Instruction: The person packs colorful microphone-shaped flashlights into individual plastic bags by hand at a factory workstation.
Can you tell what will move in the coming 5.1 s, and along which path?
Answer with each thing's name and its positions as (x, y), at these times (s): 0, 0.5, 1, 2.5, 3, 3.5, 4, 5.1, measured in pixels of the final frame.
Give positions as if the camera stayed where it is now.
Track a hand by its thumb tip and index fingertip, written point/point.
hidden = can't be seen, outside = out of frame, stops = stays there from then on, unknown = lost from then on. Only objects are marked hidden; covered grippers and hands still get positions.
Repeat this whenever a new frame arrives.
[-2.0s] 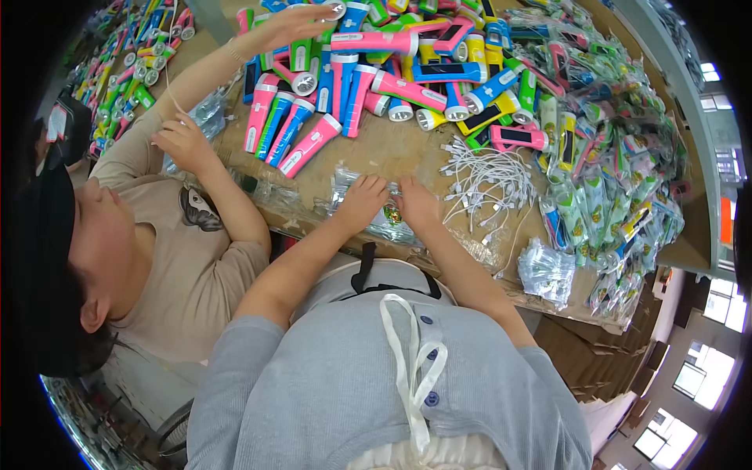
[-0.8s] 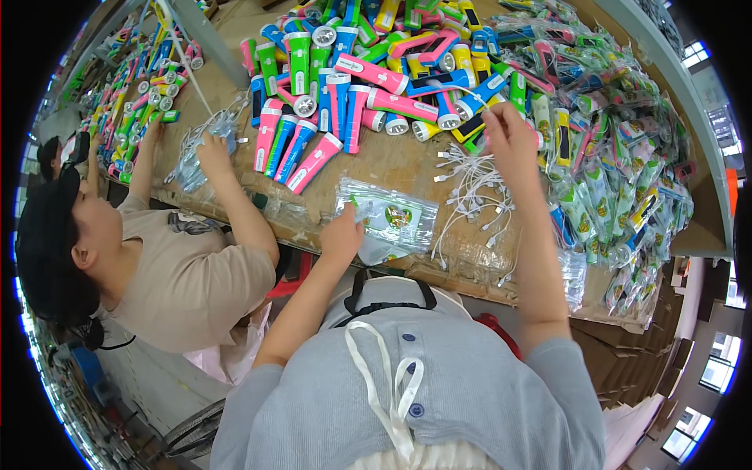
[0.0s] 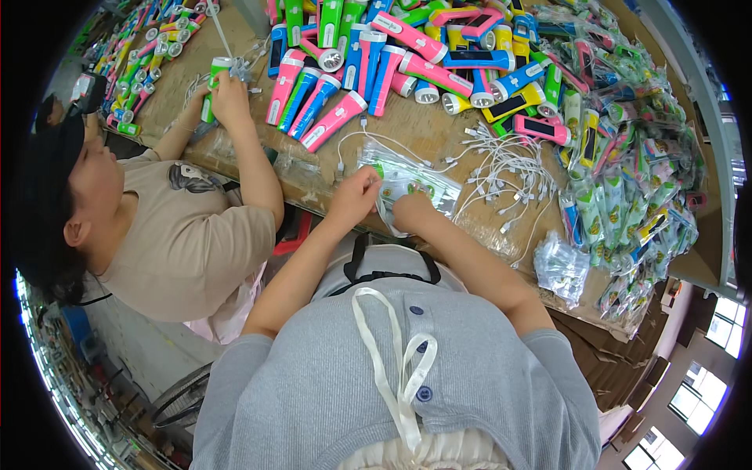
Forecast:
blue and pink flashlight: (384, 80) (388, 85) (378, 197) hidden (385, 202) (402, 213) (659, 141) hidden
clear printed plastic bag: (403, 194) (393, 197) (389, 198) (416, 199) (399, 186) (416, 196) (654, 133) hidden
left hand: (381, 185)/(377, 184) (362, 204)/(362, 202) (360, 184)/(357, 186) (409, 210)/(407, 203) (446, 220)/(446, 214) (399, 187)/(397, 183) (394, 177)/(406, 160) (407, 184)/(405, 180)
right hand: (399, 221)/(404, 220) (380, 96)/(397, 82) (393, 214)/(396, 184) (447, 214)/(449, 210) (449, 219)/(458, 214) (422, 230)/(426, 210) (648, 153)/(648, 149) (418, 188)/(421, 179)

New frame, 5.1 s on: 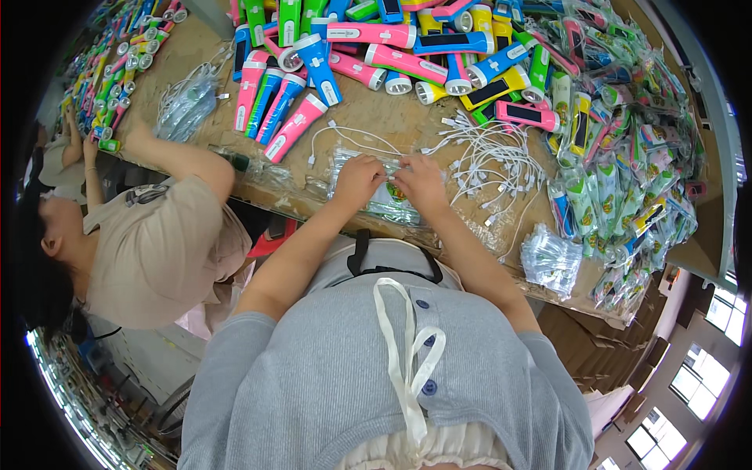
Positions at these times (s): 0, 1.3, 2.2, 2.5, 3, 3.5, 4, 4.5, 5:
pink and green flashlight: (407, 63) (407, 63) (365, 142) (357, 192) (359, 200) (360, 201) (351, 191) stops
clear printed plastic bag: (385, 189) (392, 196) (377, 187) (376, 184) (369, 186) (370, 184) (369, 180) (361, 189) (361, 183)
white charging cable: (378, 140) (378, 140) (378, 140) (378, 140) (378, 140) (363, 119) (353, 201) (350, 215) hidden
left hand: (384, 179)/(382, 176) (384, 198)/(385, 195) (345, 184)/(340, 176) (337, 173)/(337, 162) (318, 190)/(313, 174) (317, 190)/(313, 182) (313, 169)/(313, 163) (326, 174)/(326, 159) (402, 209)/(405, 204)
right hand: (396, 183)/(398, 173) (405, 179)/(409, 175) (362, 165)/(378, 135) (375, 208)/(367, 182) (453, 156)/(453, 143) (370, 114)/(374, 115) (371, 216)/(376, 214) (386, 215)/(390, 204) (406, 206)/(418, 197)

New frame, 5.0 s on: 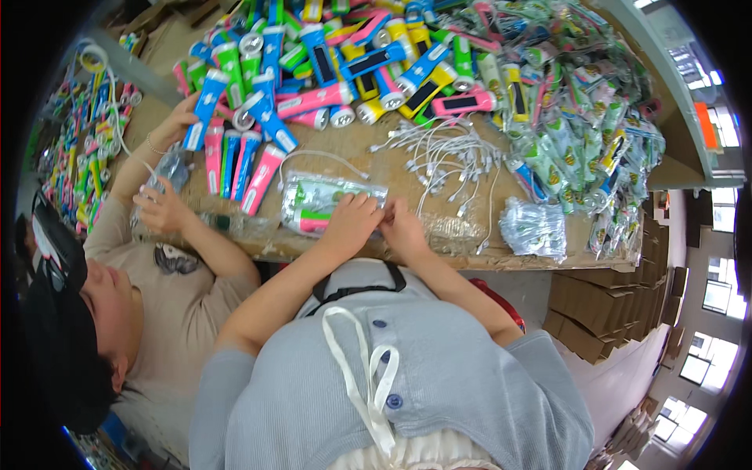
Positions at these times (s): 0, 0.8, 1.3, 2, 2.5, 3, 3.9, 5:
pink and green flashlight: (322, 222) (439, 152) hidden hidden hidden hidden hidden hidden
clear printed plastic bag: (334, 210) (441, 150) hidden hidden hidden hidden hidden hidden
clear printed plastic bag: hidden (344, 200) (344, 200) (342, 210) (335, 211) (341, 208) (339, 214) (325, 209)
left hand: (376, 222)/(377, 217) (319, 226)/(324, 207) (322, 209)/(324, 182) (335, 197)/(331, 181) (325, 198)/(319, 190) (323, 199)/(319, 195) (311, 245)/(311, 244) (301, 206)/(300, 206)
right hand: (380, 219)/(388, 208) (466, 154)/(458, 150) (552, 51)/(549, 47) (351, 193)/(350, 183) (345, 198)/(342, 188) (381, 198)/(378, 189) (367, 178)/(372, 170) (350, 227)/(360, 219)

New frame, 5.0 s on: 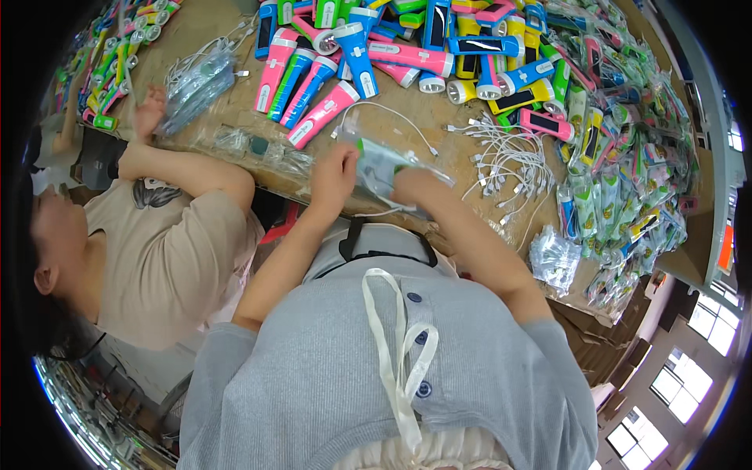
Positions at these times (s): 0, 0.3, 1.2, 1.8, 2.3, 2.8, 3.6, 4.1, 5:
blue and pink flashlight: (357, 60) (357, 60) (350, 56) (371, 181) (399, 207) (406, 198) (471, 186) hidden hidden
clear printed plastic bag: (388, 174) (388, 172) (386, 174) (387, 175) (390, 187) (407, 175) (456, 180) hidden hidden
clear printed plastic bag: hidden hidden hidden hidden hidden hidden (412, 183) (412, 183) (387, 180)
white charging cable: (382, 213) (405, 112) hidden hidden hidden hidden hidden hidden hidden
left hand: (352, 159)/(351, 159) (349, 153)/(346, 154) (353, 160)/(350, 160) (355, 151)/(353, 153) (398, 196)/(399, 184) (361, 193)/(358, 192) (368, 169)/(376, 156) (379, 153)/(379, 147) (373, 165)/(373, 164)
right hand: (393, 195)/(403, 190) (415, 101)/(412, 126) (344, 76)/(369, 55) (383, 201)/(389, 184) (431, 187)/(429, 179) (459, 191)/(470, 185) (478, 205)/(490, 180) (524, 136)/(525, 131) (400, 170)/(403, 163)

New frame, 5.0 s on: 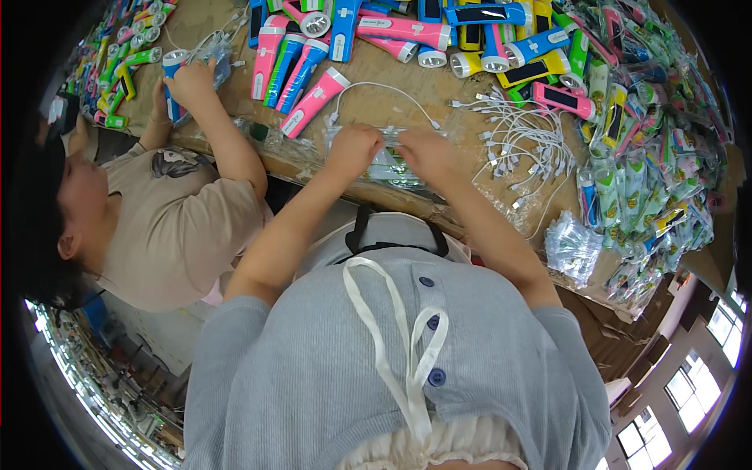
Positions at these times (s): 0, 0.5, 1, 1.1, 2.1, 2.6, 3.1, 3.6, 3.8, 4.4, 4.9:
pink and blue flashlight: (314, 102) (314, 102) (314, 102) (314, 102) (314, 102) (314, 102) (314, 102) (318, 100) (336, 84) (366, 162) (355, 149)
clear printed plastic bag: (389, 161) (400, 161) (402, 158) (393, 165) (374, 147) (390, 167) (385, 154) (375, 164) (374, 160) (373, 156) (378, 150)
white charging cable: (384, 86) (384, 86) (384, 86) (382, 92) (381, 118) (396, 121) (377, 164) (373, 181) hidden hidden hidden
left hand: (377, 145)/(377, 143) (392, 153)/(391, 148) (372, 162)/(377, 158) (350, 196)/(348, 192) (343, 131)/(343, 132) (364, 163)/(357, 144) (347, 132)/(343, 132) (352, 156)/(349, 150) (351, 154)/(350, 146) (339, 134)/(337, 129) (408, 175)/(403, 167)
right hand: (405, 150)/(408, 142) (402, 151)/(403, 148) (410, 145)/(413, 142) (420, 128)/(426, 126) (401, 153)/(399, 147) (404, 125)/(396, 132) (386, 172)/(405, 175) (321, 86)/(354, 77) (330, 75)/(361, 72) (388, 177)/(391, 156) (411, 177)/(421, 167)

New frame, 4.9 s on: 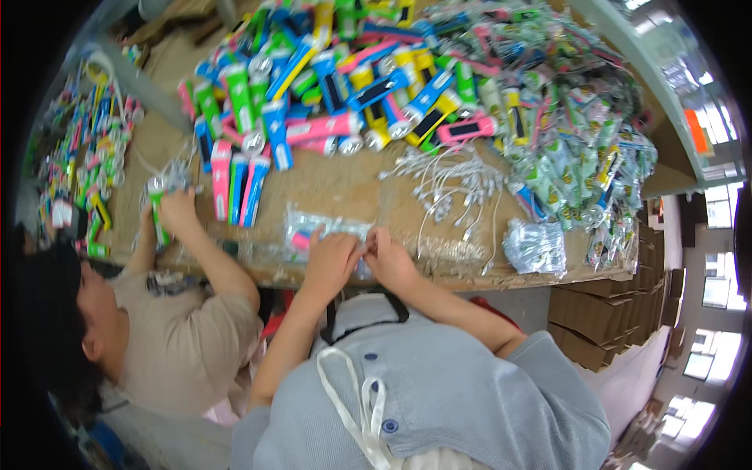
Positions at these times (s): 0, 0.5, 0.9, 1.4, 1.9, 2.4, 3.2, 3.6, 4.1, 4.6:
pink and blue flashlight: (311, 242) (384, 251) (398, 245) hidden hidden hidden hidden hidden hidden hidden
clear printed plastic bag: (329, 237) (378, 248) (392, 246) hidden hidden hidden hidden hidden hidden hidden
clear printed plastic bag: hidden (369, 235) (369, 235) (369, 235) (328, 248) (306, 244) (334, 242) (336, 245) (329, 254) (348, 242)
left hand: (361, 249)/(355, 245) (333, 260)/(330, 256) (342, 243)/(345, 240) (349, 232)/(346, 226) (332, 229)/(324, 217) (324, 236)/(321, 226) (329, 240)/(325, 236) (343, 240)/(339, 236) stops
right hand: (366, 251)/(370, 240) (408, 237)/(413, 223) (421, 255)/(415, 234) (450, 177)/(449, 170) (371, 223)/(370, 217) (342, 229)/(337, 222) (378, 236)/(377, 229) (354, 236)/(355, 234) (356, 236)/(354, 234) (355, 237)/(357, 219)

